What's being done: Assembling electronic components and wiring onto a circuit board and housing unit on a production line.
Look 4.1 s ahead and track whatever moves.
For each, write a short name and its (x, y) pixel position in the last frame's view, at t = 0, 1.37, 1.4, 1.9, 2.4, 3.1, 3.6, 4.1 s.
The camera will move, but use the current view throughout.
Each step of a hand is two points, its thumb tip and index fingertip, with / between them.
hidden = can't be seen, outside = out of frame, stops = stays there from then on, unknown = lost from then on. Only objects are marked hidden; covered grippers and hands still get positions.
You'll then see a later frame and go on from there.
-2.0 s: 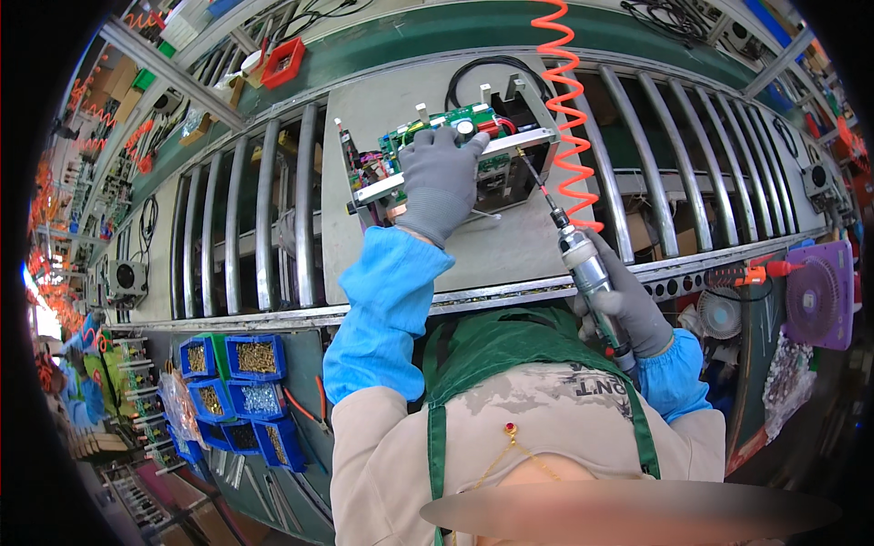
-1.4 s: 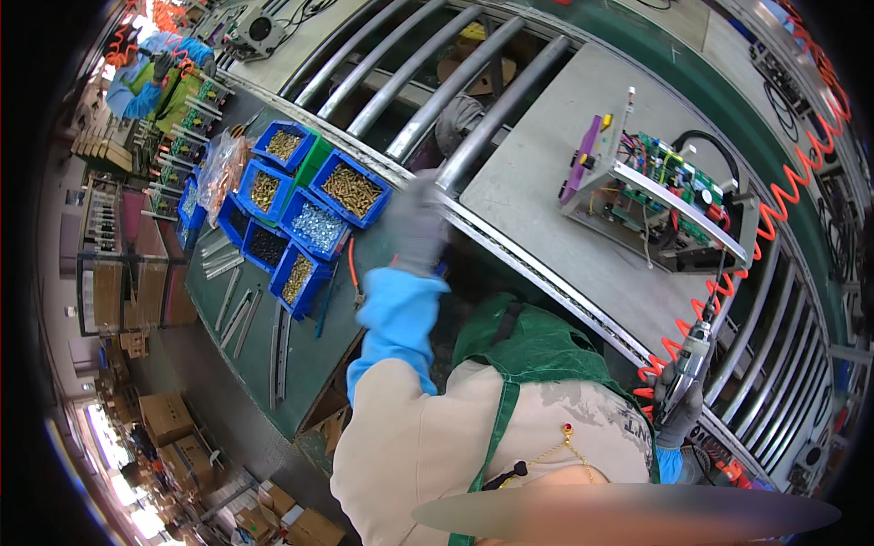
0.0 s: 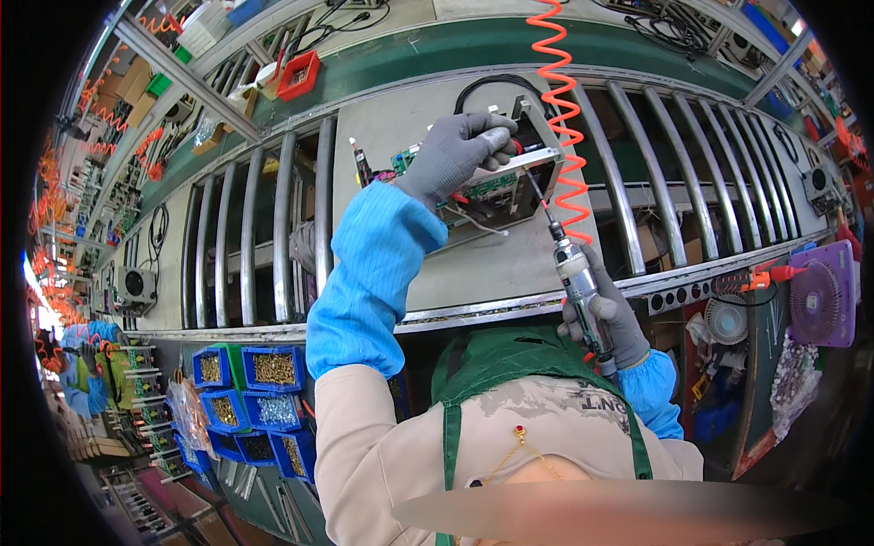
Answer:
pneumatic screwdriver with orange coiled hose: (576, 277) (572, 276) (572, 277) (569, 280) (560, 286) (571, 282) (586, 276) (582, 277)
left hand: (500, 137)/(509, 127) (505, 158)/(510, 155) (506, 160)/(511, 155) (507, 172)/(510, 156) (510, 171)/(514, 155) (520, 173)/(529, 145) (448, 197)/(438, 158) (504, 197)/(506, 152)
right hand: (595, 304)/(579, 249) (592, 305)/(577, 252) (593, 305)/(577, 252) (586, 318)/(577, 252) (561, 327)/(565, 257) (570, 320)/(573, 253) (585, 308)/(593, 243) (586, 322)/(585, 253)

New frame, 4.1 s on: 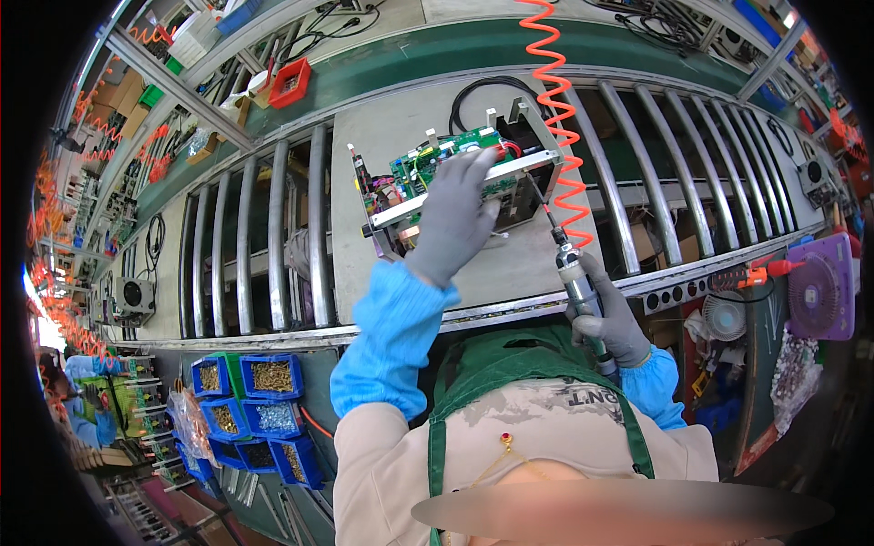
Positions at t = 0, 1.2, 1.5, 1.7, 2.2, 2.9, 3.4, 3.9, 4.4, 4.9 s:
pneumatic screwdriver with orange coiled hose: (575, 280) (575, 273) (572, 276) (577, 279) (529, 309) (460, 337) (452, 339) (455, 344) (432, 338) (479, 332)
brass screw: hidden hidden hidden hidden hidden hidden (354, 299) (350, 319) (325, 300) (370, 273)
left hand: (494, 201)/(494, 156) (504, 179)/(522, 153) (506, 184)/(523, 137) (523, 188)/(533, 140) (301, 358)/(293, 356) (302, 334)/(300, 324) (339, 299)/(358, 290) (346, 309)/(358, 309) (278, 391)/(275, 388) (279, 416)/(280, 415)
right hand: (580, 325)/(578, 255) (588, 314)/(576, 248) (576, 315)/(574, 249) (584, 310)/(584, 248) (556, 331)/(526, 303) (492, 378)/(456, 313) (482, 382)/(444, 309) (488, 381)/(437, 316) (456, 377)/(420, 310) (504, 377)/(471, 303)

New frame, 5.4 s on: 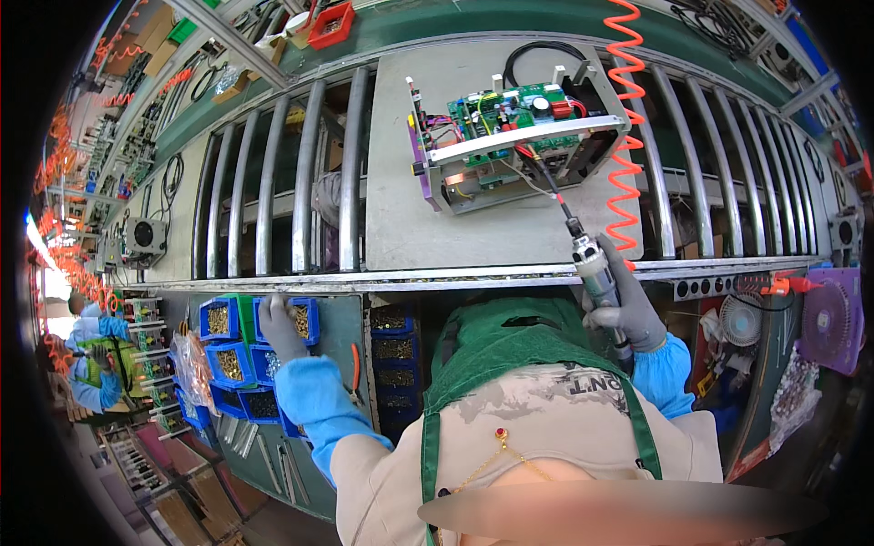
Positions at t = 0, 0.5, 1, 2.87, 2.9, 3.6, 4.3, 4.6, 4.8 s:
pneumatic screwdriver with orange coiled hose: (593, 269) (579, 267) (576, 270) (559, 265) (558, 266) (556, 263) (556, 266) (555, 262) (582, 287)
left hand: (274, 299)/(276, 294) (433, 138)/(445, 126) (509, 141)/(510, 139) (508, 132)/(516, 127) (507, 136)/(517, 128) (508, 149)/(520, 128) (507, 147)/(525, 124) (508, 147)/(524, 126) (503, 151)/(517, 128)
right hand: (595, 320)/(597, 241) (581, 320)/(588, 239) (587, 304)/(586, 242) (554, 307)/(570, 235) (554, 307)/(570, 235) (551, 305)/(567, 230) (549, 308)/(567, 230) (547, 311)/(565, 235) (580, 345)/(591, 267)

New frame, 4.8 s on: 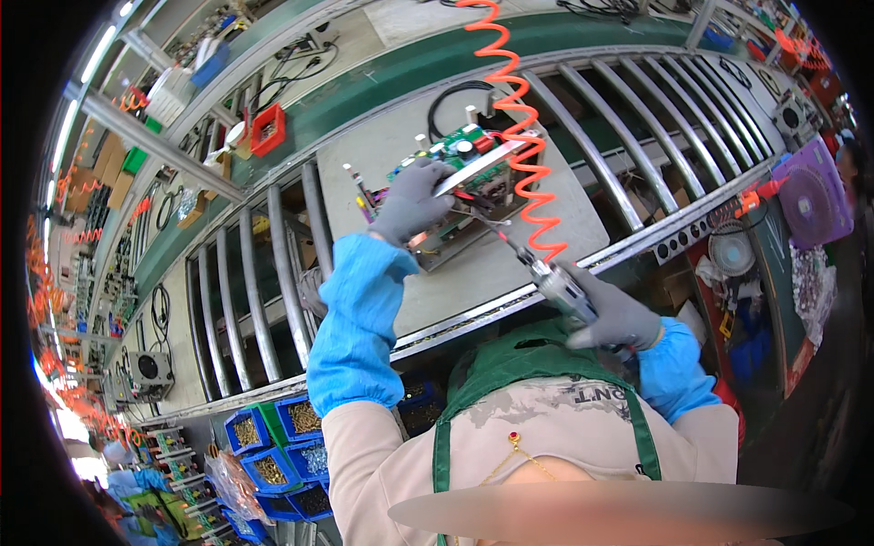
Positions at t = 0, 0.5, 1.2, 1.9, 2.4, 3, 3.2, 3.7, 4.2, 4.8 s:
pneumatic screwdriver with orange coiled hose: (561, 289) (683, 283) hidden hidden hidden hidden hidden (651, 266) (656, 290) (614, 299)
metal housing unit with green circuit board and power cord: (448, 180) (468, 173) (439, 195) (485, 170) (477, 191) stops
left hand: (448, 199)/(454, 174) (431, 207)/(435, 181) (329, 199)/(338, 204) (404, 187)/(401, 180) (399, 178)/(395, 178) (436, 281)/(419, 279) (445, 289)/(425, 287) (562, 262)/(555, 252) (556, 314)/(552, 296) (602, 263)/(605, 230)
right hand: (579, 340)/(562, 269) (681, 286)/(683, 283) (565, 206)/(557, 176) (566, 131)/(562, 118) (521, 288)/(560, 230) (572, 209)/(550, 170) (600, 256)/(593, 230) (656, 281)/(658, 259) (680, 297)/(660, 278) (625, 316)/(592, 303)

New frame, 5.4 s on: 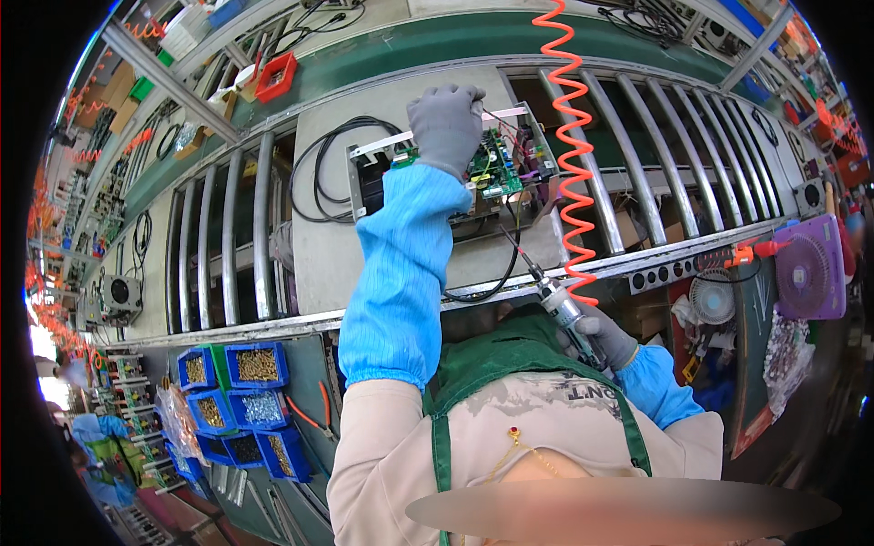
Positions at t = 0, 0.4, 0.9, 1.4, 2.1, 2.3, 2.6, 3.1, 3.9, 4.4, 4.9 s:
pneumatic screwdriver with orange coiled hose: (563, 308) (511, 312) (474, 339) (457, 345) (395, 363) (399, 370) (405, 370) (390, 381) (394, 356) (434, 333) (439, 325)
long silver metal rail: hidden hidden hidden hidden hidden hidden hidden hidden (325, 508) (249, 494) (249, 458)
long silver metal rail: hidden (327, 514) (327, 514) (327, 514) (327, 514) (327, 514) (327, 514) (327, 514) (327, 514) (316, 495) (310, 509)
brass screw: hidden hidden hidden hidden hidden (318, 345) (315, 352) (309, 346) (300, 336) (334, 296) (346, 282)
left hand: (483, 110)/(478, 93) (440, 269)/(428, 255) (255, 364)/(254, 363) (258, 364)/(257, 360) (309, 347)/(301, 334) (309, 352)/(302, 334) (307, 347)/(302, 328) (300, 378)/(290, 356) (313, 519)/(313, 520) (253, 500)/(248, 499) (238, 460)/(235, 446)
right hand: (584, 324)/(552, 308) (538, 323)/(508, 315) (490, 365)/(475, 335) (473, 376)/(455, 339) (426, 400)/(387, 338) (428, 406)/(390, 345) (434, 403)/(392, 343) (425, 407)/(377, 357) (409, 386)/(386, 325) (454, 364)/(428, 304) (457, 355)/(439, 298)

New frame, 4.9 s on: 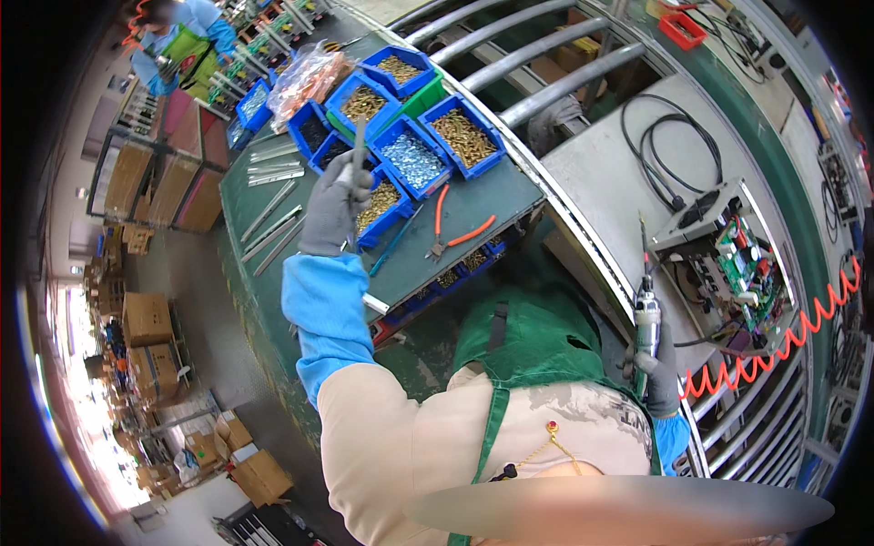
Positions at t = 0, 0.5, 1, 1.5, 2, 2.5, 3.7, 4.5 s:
pneumatic screwdriver with orange coiled hose: (646, 322) (688, 376) (713, 427) (717, 416) (718, 455) (713, 450) (711, 430) (687, 410)
long silver metal rail: (356, 177) (609, 198) (624, 183) (600, 203) (742, 286) stops
brass screw: (642, 217) hidden hidden hidden (801, 385) (791, 382) hidden hidden
left hand: (347, 166)/(360, 154) (627, 174)/(629, 170) (608, 172)/(614, 153) (566, 199)/(564, 192) (711, 245)/(736, 254) (715, 258)/(737, 267) stops
right hand: (645, 356)/(655, 307) (668, 413)/(703, 360) (695, 448)/(725, 418) (699, 442)/(729, 406) (704, 478)/(724, 443) (698, 472)/(719, 442) (699, 453)/(718, 418) (666, 441)/(700, 397)

